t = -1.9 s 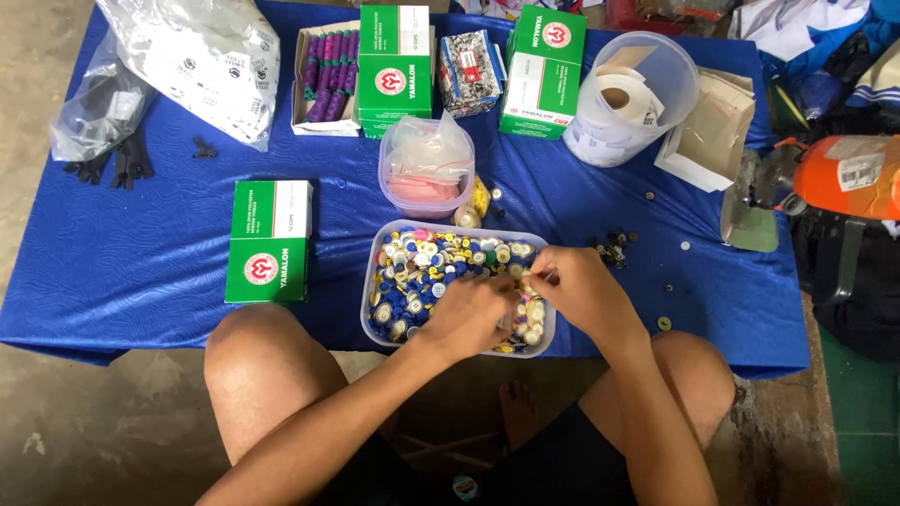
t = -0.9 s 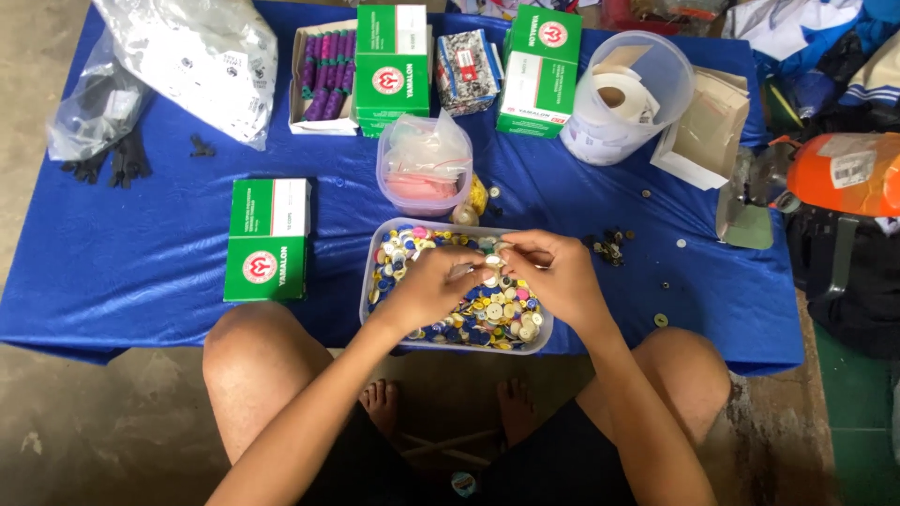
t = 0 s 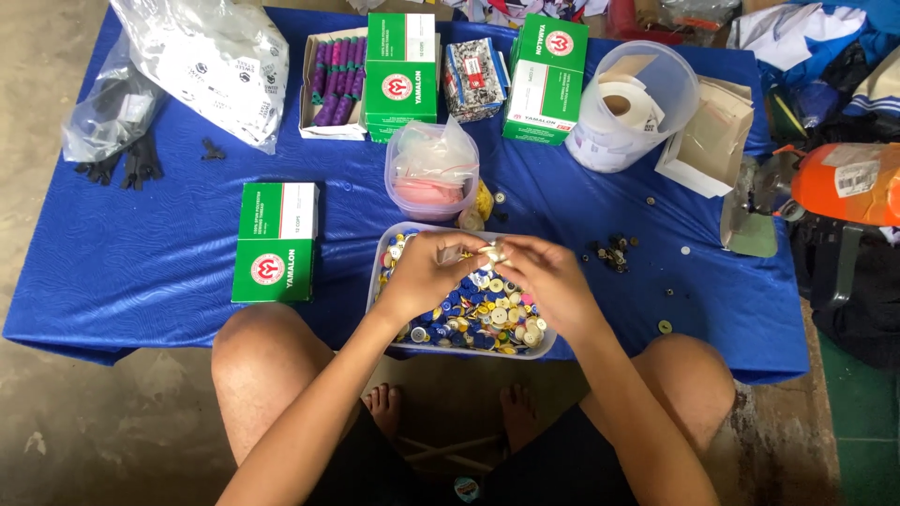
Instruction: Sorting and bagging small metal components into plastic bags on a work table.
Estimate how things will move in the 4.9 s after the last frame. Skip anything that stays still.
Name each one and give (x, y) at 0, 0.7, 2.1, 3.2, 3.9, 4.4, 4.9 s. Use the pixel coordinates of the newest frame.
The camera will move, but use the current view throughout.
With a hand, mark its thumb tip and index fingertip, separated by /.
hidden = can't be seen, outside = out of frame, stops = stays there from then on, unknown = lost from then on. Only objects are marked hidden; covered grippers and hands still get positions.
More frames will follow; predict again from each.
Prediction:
small clear plastic bag: (454, 256) (461, 257) (461, 256) (479, 263) (482, 270) (482, 269) (477, 260)
handful of white buttons: (494, 252) (505, 264) (504, 258) (504, 252) (511, 266) (514, 262) hidden
left hand: (492, 259)/(496, 244) (492, 262)/(499, 236) (487, 253)/(499, 229) (500, 287)/(469, 230) (498, 278)/(488, 257) (501, 279)/(487, 253) (506, 266)/(490, 239)
right hand: (502, 249)/(497, 238) (508, 257)/(491, 245) (510, 249)/(493, 239) (507, 248)/(499, 235) (495, 267)/(487, 244) (502, 267)/(490, 243) (502, 259)/(481, 235)

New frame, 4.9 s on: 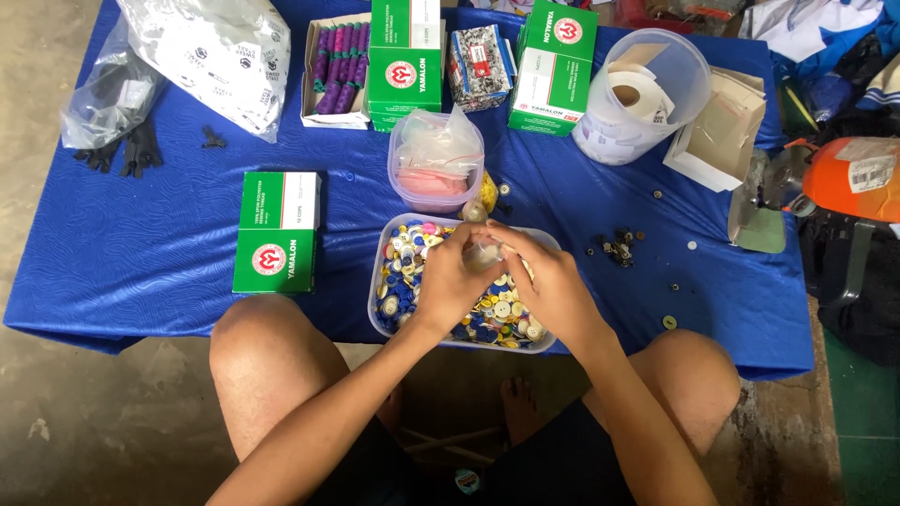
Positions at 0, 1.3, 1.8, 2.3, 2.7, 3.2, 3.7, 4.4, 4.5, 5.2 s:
small clear plastic bag: (481, 253) (441, 225) (436, 215) (404, 204) (412, 205) (419, 206) (455, 237) (467, 249) (468, 252) (470, 267)
silver-rimmed round button: (421, 327) (421, 327) (421, 327) hidden hidden hidden (483, 243) hidden hidden hidden
left hand: (510, 259)/(494, 232) (455, 196)/(476, 209) (463, 203)/(465, 201) (420, 184)/(440, 218) (432, 190)/(442, 223) (442, 194)/(450, 223) (488, 234)/(494, 235) (493, 262)/(483, 244) (493, 267)/(482, 245) (504, 287)/(494, 273)
right hand: (507, 252)/(486, 227) (514, 277)/(515, 272) (457, 300)/(446, 298) (401, 320)/(396, 323) (399, 325)/(405, 324) (399, 322)/(397, 325) (486, 249)/(487, 238) (507, 236)/(500, 226) (499, 245)/(488, 236) (478, 277)/(473, 276)

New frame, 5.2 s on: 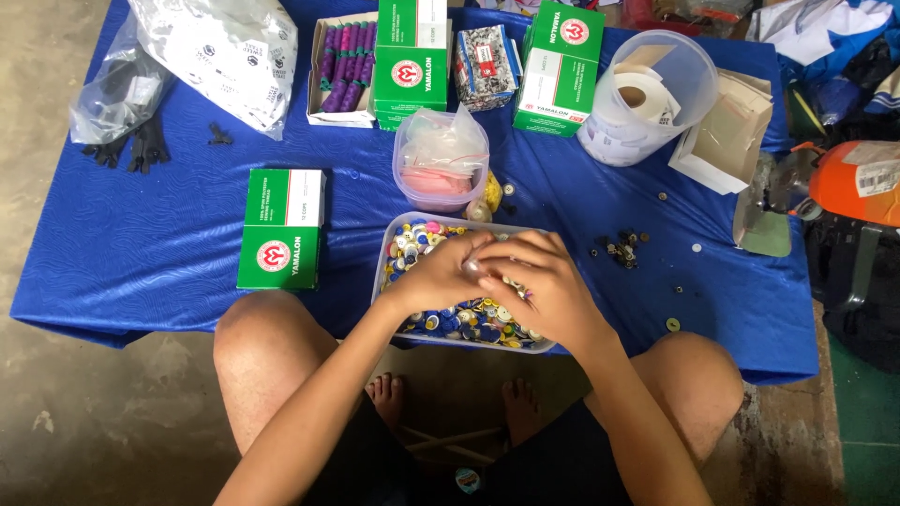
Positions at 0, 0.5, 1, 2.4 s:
small clear plastic bag: (474, 266) (485, 253) (477, 235) (474, 235)
left hand: (507, 286)/(498, 271) (505, 268)/(507, 270) (491, 239)/(493, 250) (493, 250)/(497, 246)
right hand: (482, 275)/(477, 274) (502, 259)/(493, 257) (529, 337)/(533, 313) (499, 263)/(493, 240)

